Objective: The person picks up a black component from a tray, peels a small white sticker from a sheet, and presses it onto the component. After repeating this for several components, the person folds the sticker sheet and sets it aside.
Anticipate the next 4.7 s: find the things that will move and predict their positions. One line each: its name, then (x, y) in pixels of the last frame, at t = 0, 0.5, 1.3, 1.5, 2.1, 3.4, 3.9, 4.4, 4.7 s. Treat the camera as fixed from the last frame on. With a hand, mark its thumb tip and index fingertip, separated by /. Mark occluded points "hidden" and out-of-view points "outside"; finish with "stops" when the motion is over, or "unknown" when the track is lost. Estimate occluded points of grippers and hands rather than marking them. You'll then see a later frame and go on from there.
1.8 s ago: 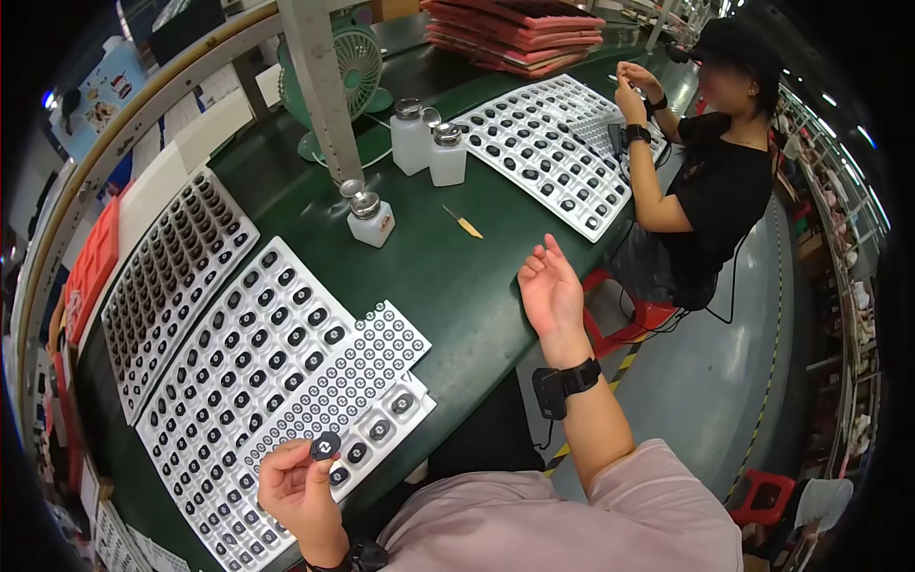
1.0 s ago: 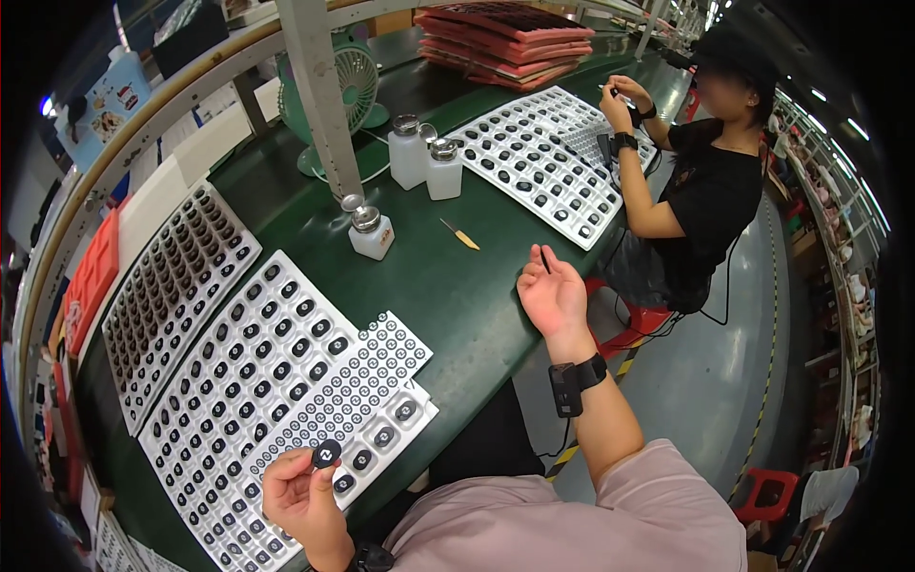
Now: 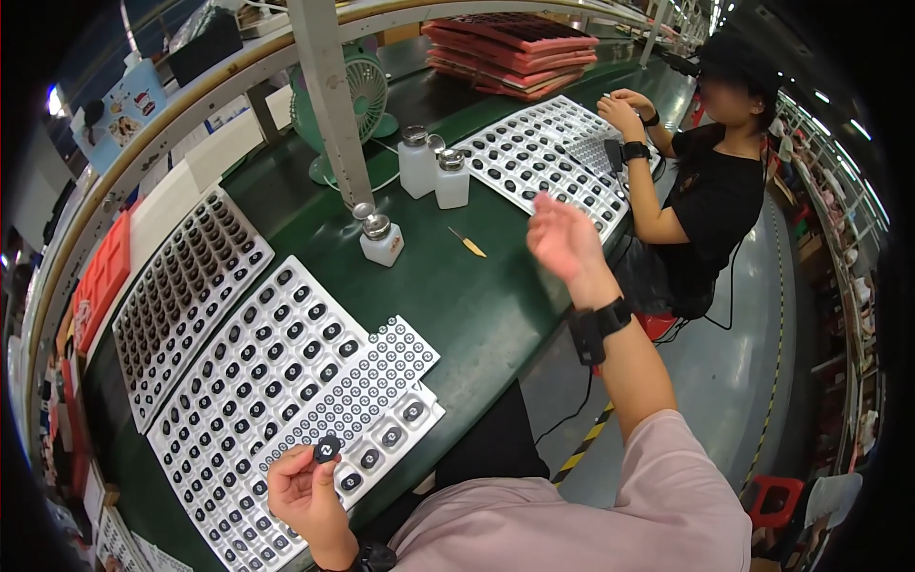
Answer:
black oval component: (327, 449) (334, 447) (337, 461) (335, 462) (359, 460) (236, 498) (157, 439) stops
left hand: (327, 459)/(307, 455) (332, 458)/(312, 452) (338, 471)/(315, 465) (334, 471)/(313, 467) (357, 481)/(335, 471) (244, 508)/(228, 500) (162, 443)/(155, 441) (166, 432)/(158, 430) (173, 426)/(167, 427)
right hand: (548, 205)/(535, 200) (482, 298)/(470, 276) (374, 426)/(350, 408) (436, 272)/(428, 232) (363, 434)/(338, 428) (366, 488)/(347, 479) (402, 500)/(383, 495) (400, 489)/(387, 484) (402, 486)/(387, 481)

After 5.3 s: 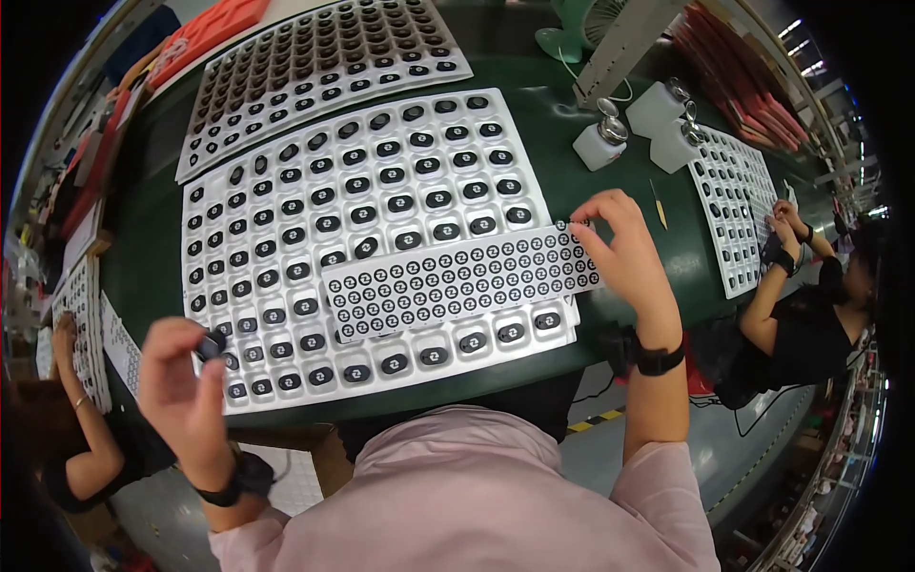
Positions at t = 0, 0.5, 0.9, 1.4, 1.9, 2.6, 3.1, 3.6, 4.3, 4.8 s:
black oval component: (210, 345) (392, 341) (433, 346) (451, 367) (455, 372) (455, 373) (457, 372) (455, 365) (386, 344) (211, 182)
small round logo sticker: hidden hidden (582, 247) (468, 364) (466, 369) (466, 369) (466, 369) (465, 361) (273, 227) (213, 180)
left hand: (215, 356)/(194, 332) (393, 359)/(376, 331) (432, 364)/(424, 335) (444, 386)/(440, 355) (450, 384)/(448, 359) (449, 386)/(448, 360) (450, 385)/(451, 361) (448, 377)/(445, 353) (381, 355)/(373, 337) (214, 193)/(204, 184)
right hand: (584, 229)/(589, 219) (571, 229)/(578, 219) (583, 249)/(590, 244) (479, 363)/(483, 358) (477, 363)/(482, 360) (473, 366)/(479, 359) (472, 365)/(486, 361) (462, 354)/(467, 350) (448, 371)/(427, 345) (488, 409)/(465, 385)

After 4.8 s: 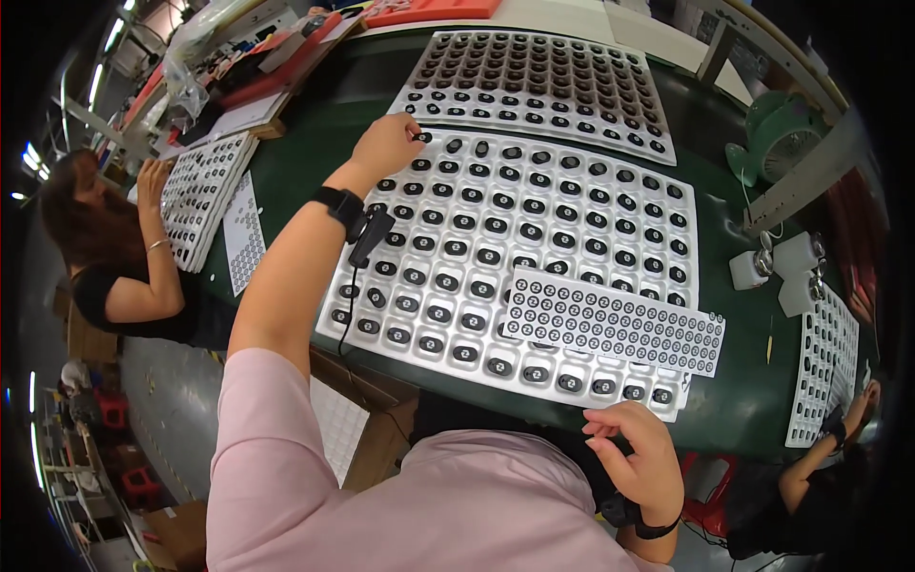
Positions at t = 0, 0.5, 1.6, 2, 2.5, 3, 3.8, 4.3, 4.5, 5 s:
black oval component: (453, 146) (453, 146) (434, 244) (529, 348) (586, 388) (591, 399) (593, 399) (594, 396) stops
small round logo sticker: hidden hidden (707, 315) (706, 319) (659, 386) (600, 401) (599, 399) (600, 396) stops
left hand: (420, 149)/(413, 136) (427, 150)/(422, 139) (416, 250)/(417, 216) (515, 362)/(520, 327) (567, 404)/(582, 370) (580, 413)/(592, 384) (583, 411)/(595, 382) (584, 406)/(595, 380) unknown
right hand: (594, 445)/(590, 416) (599, 444)/(598, 419) (714, 320)/(719, 313) (714, 324)/(721, 320) (665, 389)/(673, 388) (614, 398)/(618, 400) (609, 398)/(618, 398) (609, 392)/(616, 392) (609, 392)/(616, 392) (608, 386)/(608, 385)

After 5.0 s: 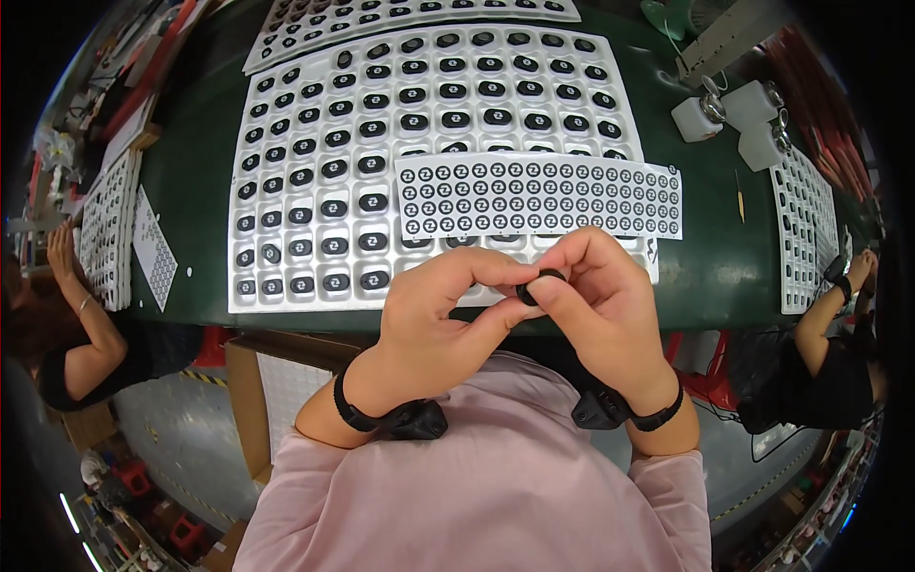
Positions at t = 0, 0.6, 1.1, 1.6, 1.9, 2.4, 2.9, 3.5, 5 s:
black oval component: (538, 287) (522, 278) (508, 254) (315, 66) (320, 66) hidden hidden (317, 66) (317, 66)
black oval component: (343, 59) (343, 59) (343, 59) (343, 59) (343, 59) (343, 59) (335, 39) (443, 235) (571, 196)
small round logo sticker: (534, 285) (527, 279) (505, 255) (314, 65) (319, 65) hidden hidden hidden hidden
small round logo sticker: (672, 170) (672, 170) (672, 170) (672, 170) (672, 170) (672, 170) (672, 170) hidden (769, 228)
left hand: (523, 308)/(521, 274) (514, 293)/(514, 265) (488, 263)/(491, 232) (315, 78)/(305, 69) (317, 76)/(310, 66) (348, 67)/(341, 57) (329, 52)/(321, 41) (390, 235)/(386, 214) (472, 191)/(470, 162)
right hand: (543, 276)/(544, 275) (532, 266)/(531, 263) (536, 260)/(527, 244) (571, 350)/(556, 325) (577, 354)/(565, 334) (576, 357)/(564, 338) (674, 229)/(673, 223) (660, 169)/(662, 169) (762, 235)/(754, 228)

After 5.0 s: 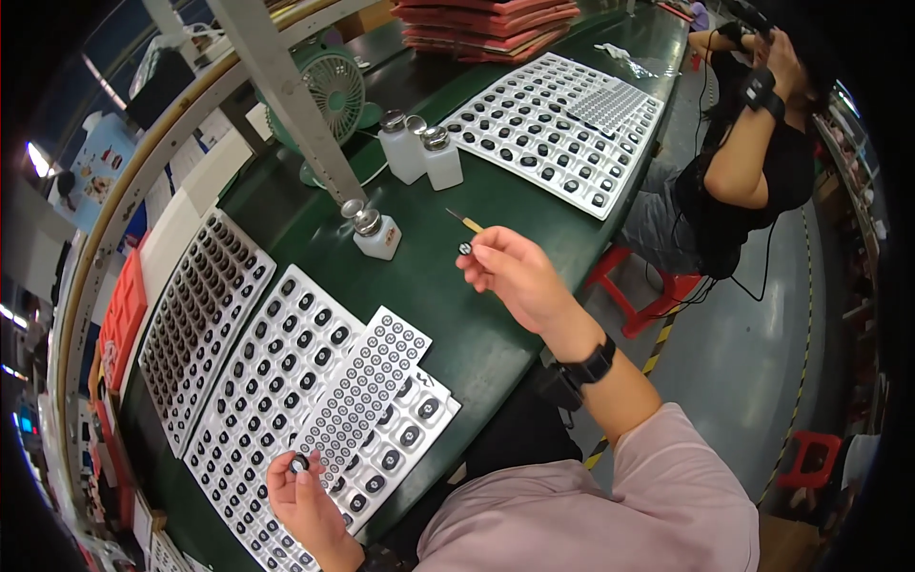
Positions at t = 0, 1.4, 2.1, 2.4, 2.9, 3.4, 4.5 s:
black oval component: (299, 463) (322, 477) (326, 505) stops
small round logo sticker: (465, 249) (374, 423) (326, 493) (337, 493) (336, 497) (341, 499) hidden
left hand: (299, 470)/(287, 456) (332, 478)/(310, 461) (357, 500)/(333, 485) stops
right hand: (477, 250)/(469, 255) (392, 422)/(386, 410) (345, 478)/(348, 476) (349, 477)/(355, 475) (352, 479)/(356, 475) (358, 479)/(360, 475) (354, 481)/(350, 478)

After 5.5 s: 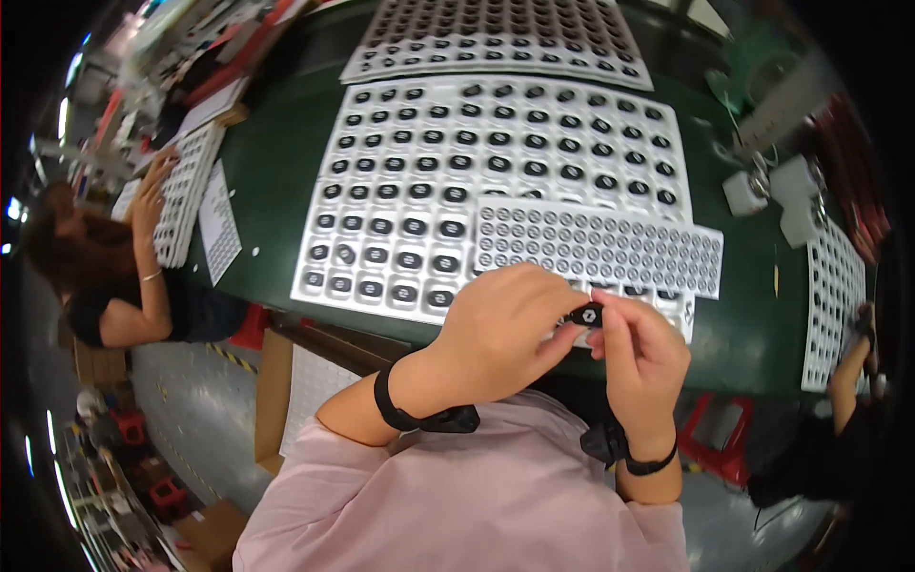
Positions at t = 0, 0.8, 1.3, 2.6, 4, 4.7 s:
black oval component: (586, 315) (435, 90) hidden (480, 89) stops
white sheet of round stickers: (603, 246) (603, 246) (603, 246) (703, 300) (753, 319) (755, 321)
small round logo sticker: (588, 315) (436, 90) hidden hidden hidden hidden
left hand: (566, 323)/(577, 292) (432, 96)/(426, 85) (445, 117)/(441, 100) (615, 262)/(633, 220) (696, 286)/(699, 270) (693, 285)/(698, 263)
right hand: (604, 316)/(597, 292) (596, 397)/(589, 364) (705, 301)/(704, 293) (794, 350)/(800, 330) (734, 318)/(740, 309) (732, 309)/(737, 300)

